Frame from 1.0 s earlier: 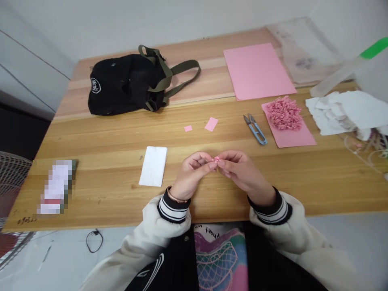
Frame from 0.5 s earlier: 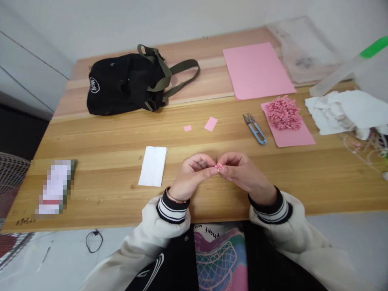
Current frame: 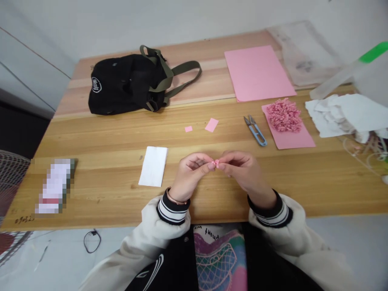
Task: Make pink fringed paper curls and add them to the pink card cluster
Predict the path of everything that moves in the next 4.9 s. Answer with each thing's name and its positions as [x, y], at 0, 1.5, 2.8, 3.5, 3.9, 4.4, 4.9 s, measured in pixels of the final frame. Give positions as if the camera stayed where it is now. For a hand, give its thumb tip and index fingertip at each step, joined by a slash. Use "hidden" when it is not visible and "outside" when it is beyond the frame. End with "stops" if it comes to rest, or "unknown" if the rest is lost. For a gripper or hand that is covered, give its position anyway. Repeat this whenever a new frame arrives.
small pink fringed paper curl: [216, 163] [219, 182] [221, 160] [219, 164] [218, 166] [214, 165] [212, 158]
left hand: [215, 165]/[212, 163] [219, 179]/[219, 182] [209, 158]/[203, 159] [221, 167]/[215, 166] [221, 167]/[216, 166] [217, 164]/[213, 164] [209, 160]/[208, 159]
right hand: [217, 167]/[218, 164] [217, 184]/[221, 177] [219, 162]/[221, 162] [214, 168]/[222, 167] [213, 170]/[222, 170] [211, 166]/[214, 169] [212, 159]/[212, 160]

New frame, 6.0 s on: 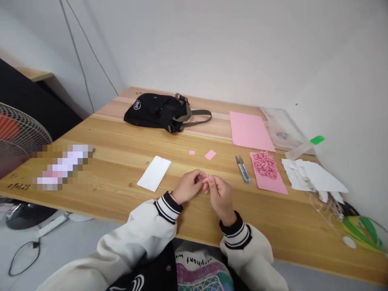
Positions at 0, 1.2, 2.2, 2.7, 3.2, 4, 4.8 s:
small pink fringed paper curl: [207, 179] [209, 180] [208, 178] [226, 170] [282, 158] [262, 163] [249, 165]
left hand: [206, 180]/[206, 182] [206, 183]/[208, 186] [207, 184]/[205, 188] [206, 183]/[207, 188] [206, 183]/[206, 188] [211, 176]/[211, 178] [254, 170]/[247, 166]
right hand: [210, 178]/[204, 186] [211, 178]/[213, 188] [212, 178]/[208, 184] [229, 170]/[227, 180] [287, 156]/[281, 161] [261, 162]/[257, 163] [252, 167]/[246, 168]

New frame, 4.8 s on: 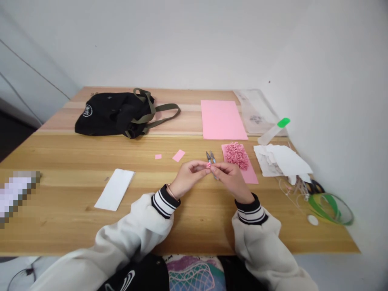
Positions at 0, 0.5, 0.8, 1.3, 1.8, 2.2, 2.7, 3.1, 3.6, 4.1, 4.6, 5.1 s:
small pink fringed paper curl: [209, 166] [206, 167] [205, 169] [202, 168] [206, 167] [241, 154] [244, 155] [241, 156] [235, 154] [235, 156] [237, 157] [239, 154]
left hand: [212, 172]/[209, 166] [207, 172]/[205, 167] [206, 172]/[205, 170] [202, 169]/[203, 168] [203, 170]/[202, 169] [201, 173]/[200, 174] [201, 174]/[201, 175] stops
right hand: [211, 168]/[207, 169] [207, 170]/[206, 177] [205, 172]/[203, 178] [204, 173]/[204, 166] [205, 171]/[204, 168] [240, 155]/[241, 153] [245, 156]/[247, 155] [241, 157]/[242, 156] [235, 155]/[235, 153] [235, 156]/[236, 153] [238, 158]/[238, 154] [241, 154]/[240, 153]

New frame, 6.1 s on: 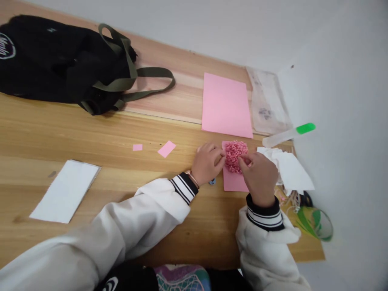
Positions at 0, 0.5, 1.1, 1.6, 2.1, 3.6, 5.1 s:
left hand: [224, 157]/[224, 158] [224, 158]/[224, 159] [226, 159]/[226, 159] [231, 157]/[236, 151] [232, 157]/[236, 157] [226, 155]/[230, 155] [227, 157]/[231, 156]
right hand: [241, 158]/[240, 160] [238, 156]/[237, 158] [241, 155]/[242, 153] [237, 155]/[238, 154] [239, 157]/[239, 156] [236, 155]/[236, 155] [238, 154]/[237, 152]

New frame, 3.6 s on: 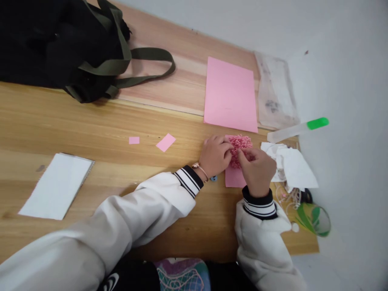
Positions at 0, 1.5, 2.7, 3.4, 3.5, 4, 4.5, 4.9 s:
right hand: [240, 151]/[240, 151] [242, 150]/[241, 148] [242, 152]/[241, 149] [243, 151]/[242, 149] [243, 152]/[242, 149] [245, 157]/[241, 152] [241, 153]/[240, 151] [240, 153]/[239, 150]

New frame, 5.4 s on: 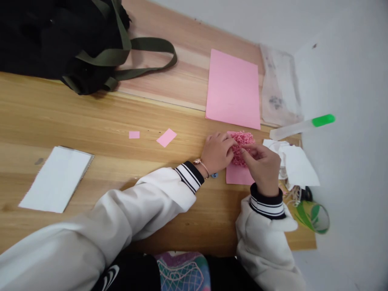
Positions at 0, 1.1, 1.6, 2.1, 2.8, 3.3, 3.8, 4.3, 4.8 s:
left hand: [231, 149]/[236, 146] [232, 150]/[238, 149] [231, 151]/[237, 149] [233, 149]/[237, 146] [221, 144]/[231, 141] [196, 150]/[198, 143] [127, 141]/[124, 129] [134, 138]/[132, 133] [133, 137]/[132, 136]
right hand: [243, 150]/[242, 147] [249, 152]/[245, 149] [249, 154]/[244, 149] [249, 155]/[242, 150] [271, 165]/[264, 158] [198, 191]/[202, 196] [197, 196]/[201, 201] stops

